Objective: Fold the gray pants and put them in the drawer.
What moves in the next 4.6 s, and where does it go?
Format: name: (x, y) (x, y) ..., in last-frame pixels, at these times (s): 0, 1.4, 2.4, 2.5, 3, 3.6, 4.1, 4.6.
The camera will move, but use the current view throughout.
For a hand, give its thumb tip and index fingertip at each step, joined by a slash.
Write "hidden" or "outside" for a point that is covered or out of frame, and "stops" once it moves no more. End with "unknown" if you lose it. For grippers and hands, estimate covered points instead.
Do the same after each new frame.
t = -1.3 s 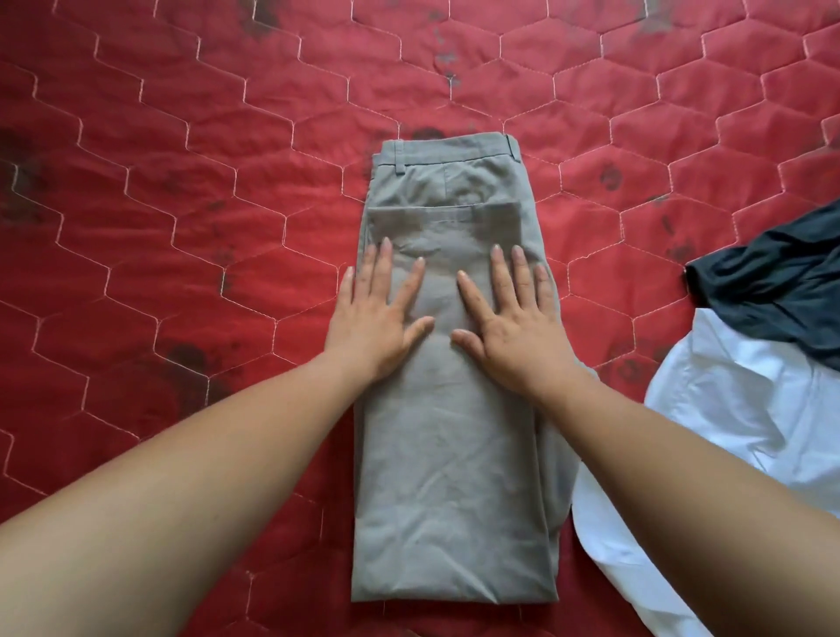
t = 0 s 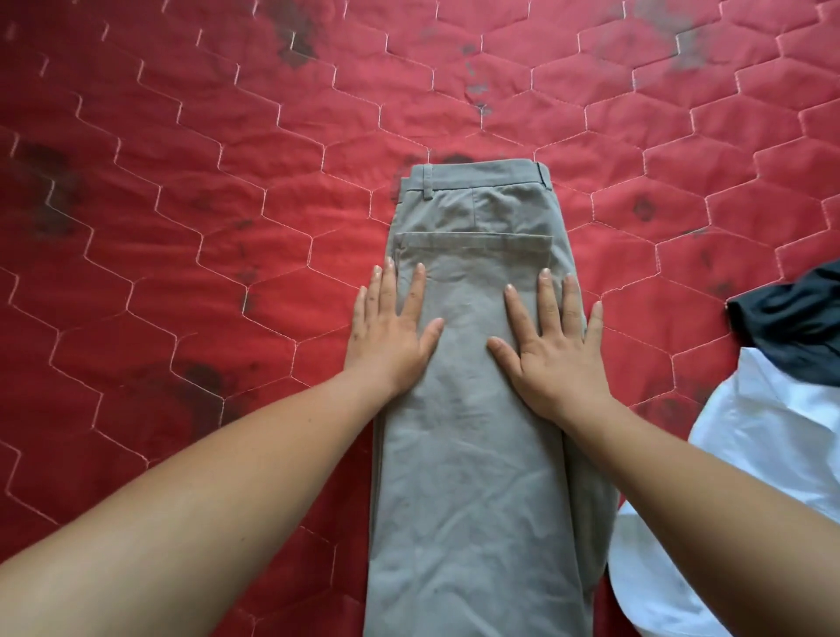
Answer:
gray pants: (475, 407) (475, 407) (475, 407) (479, 410) (482, 337) (474, 402) (482, 356) (480, 447)
left hand: (436, 321)/(414, 267) (465, 385)/(458, 331) (384, 594)/(406, 551) (367, 573)/(403, 539) (385, 438)/(392, 430) (385, 507)/(395, 491) (393, 326)/(367, 269) (430, 464)/(421, 388)
right hand: (494, 338)/(514, 290) (477, 380)/(477, 333) (561, 625)/(540, 565) (574, 627)/(535, 585) (575, 447)/(578, 439) (538, 523)/(525, 514) (561, 334)/(588, 291) (506, 467)/(524, 397)

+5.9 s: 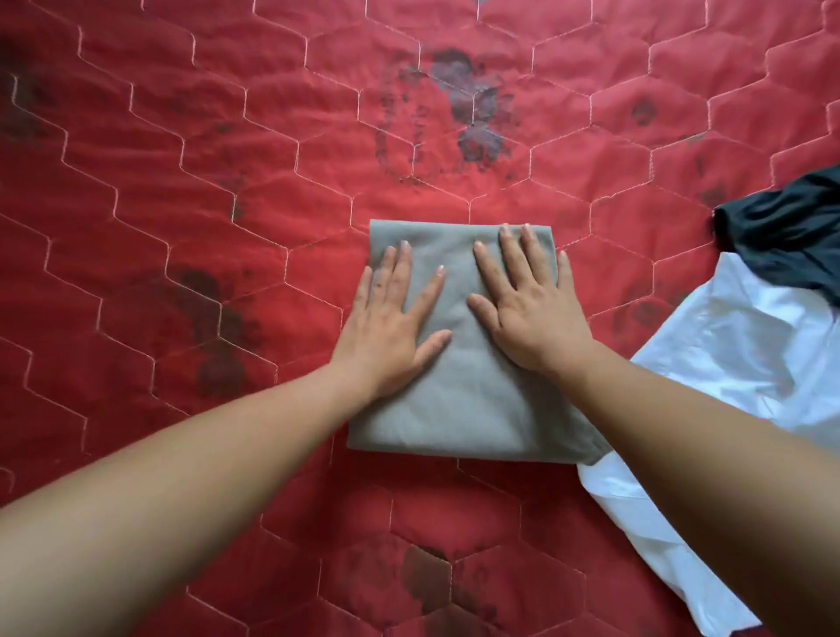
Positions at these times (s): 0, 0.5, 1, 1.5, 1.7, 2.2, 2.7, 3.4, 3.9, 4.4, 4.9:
gray pants: (466, 348) (466, 348) (468, 347) (459, 503) (466, 275) (452, 293) (452, 293) (452, 293) (451, 303) (485, 38) hidden
left hand: (445, 336)/(438, 270) (427, 407)/(425, 342) (426, 259)/(426, 210) (382, 410)/(384, 399) (361, 208)/(367, 175) (388, 427)/(397, 357) (417, 333)/(413, 276) (417, 272)/(405, 219) (390, 318)/(387, 270) outside unknown
right hand: (474, 298)/(482, 249) (476, 412)/(483, 344) (504, 249)/(505, 230) (527, 422)/(529, 413) (582, 206)/(587, 198) (478, 479)/(486, 408) (449, 325)/(464, 270) (457, 259)/(478, 215) (497, 329)/(503, 284) outside unknown

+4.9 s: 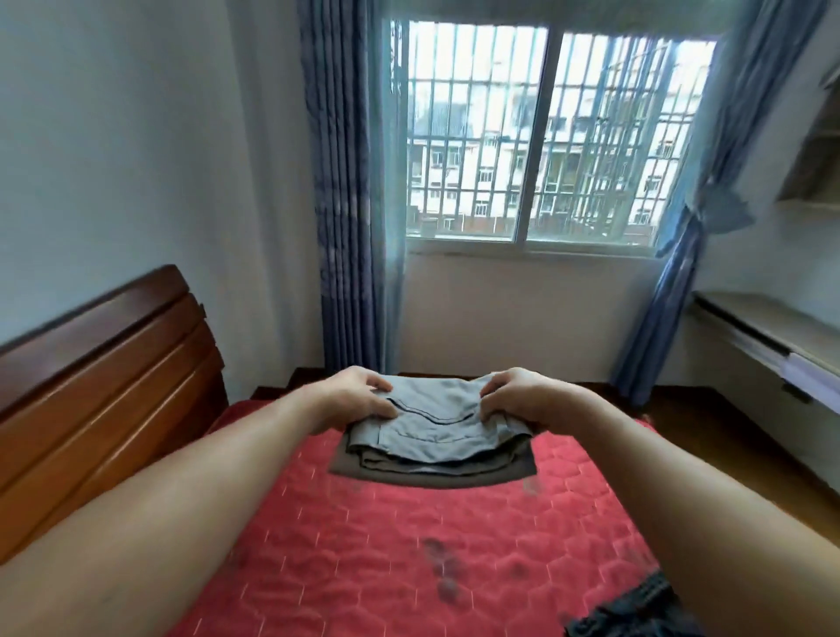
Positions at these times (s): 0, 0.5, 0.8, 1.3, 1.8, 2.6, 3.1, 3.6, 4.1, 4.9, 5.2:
gray pants: (437, 427) (399, 342) (128, 439) hidden hidden hidden hidden hidden hidden hidden hidden
left hand: (398, 418)/(394, 393) (313, 317)/(304, 296) outside unknown
right hand: (484, 420)/(484, 416) (465, 317)/(463, 312) (223, 372)/(230, 375) unknown

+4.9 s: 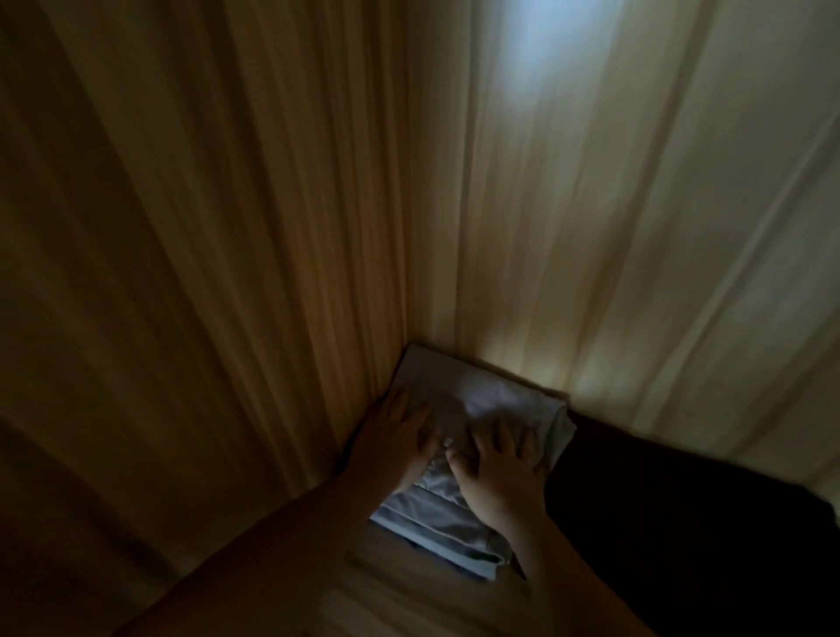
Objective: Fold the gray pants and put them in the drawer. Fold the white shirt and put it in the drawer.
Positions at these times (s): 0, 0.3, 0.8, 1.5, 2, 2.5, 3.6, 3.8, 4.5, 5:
left hand: (435, 426)/(426, 397) (432, 429)/(428, 398) (413, 553)/(406, 517) outside unknown
right hand: (452, 449)/(470, 423) (452, 451)/(468, 426) (472, 585)/(486, 560) outside unknown

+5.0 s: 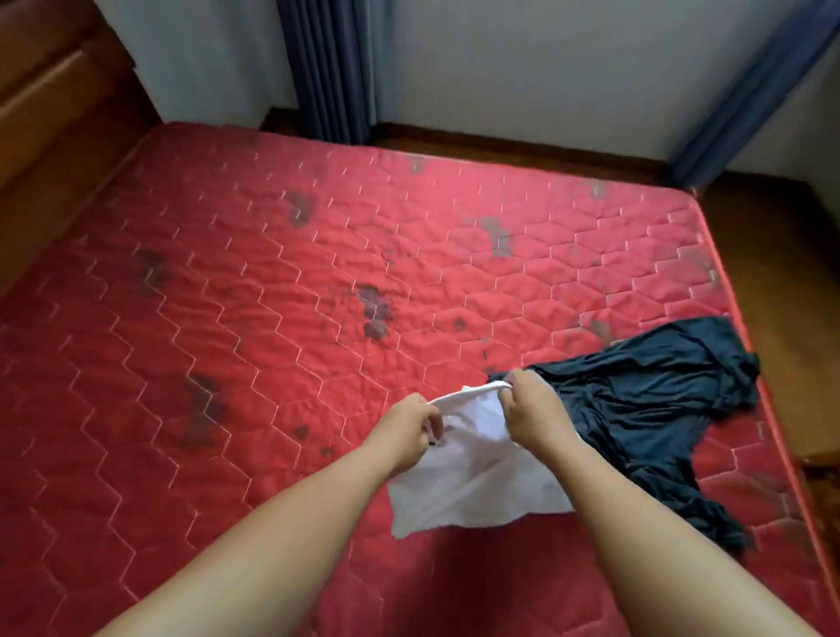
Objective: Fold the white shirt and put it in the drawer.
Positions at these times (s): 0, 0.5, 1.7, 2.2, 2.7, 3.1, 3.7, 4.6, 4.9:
white button-up shirt: (472, 466) (475, 25) hidden hidden hidden hidden hidden hidden hidden
left hand: (414, 430)/(437, 438) (370, 104)/outside unknown
right hand: (508, 389)/(512, 398) outside unknown

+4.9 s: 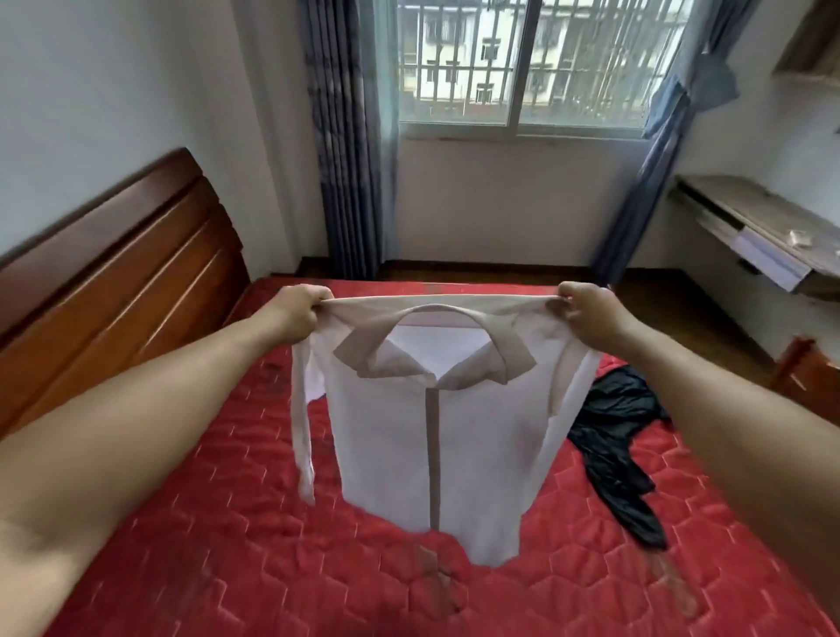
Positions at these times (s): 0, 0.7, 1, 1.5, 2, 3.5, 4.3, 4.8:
white button-up shirt: (437, 420) (436, 377) (426, 397) (420, 428) (420, 431) (419, 444) stops
left hand: (303, 312)/(331, 317) (347, 309)/(356, 315) (361, 333)/(369, 335) (393, 415)/(391, 396) (372, 480)/(359, 457) (396, 406)/(399, 391) (403, 382)/(395, 368) (388, 390)/(396, 376)
right hand: (551, 304)/(564, 317) (505, 307)/(506, 315) (491, 335)/(483, 338) (456, 416)/(455, 405) (470, 472)/(492, 465) (439, 403)/(435, 389) (436, 378)/(438, 378) (444, 390)/(441, 378)

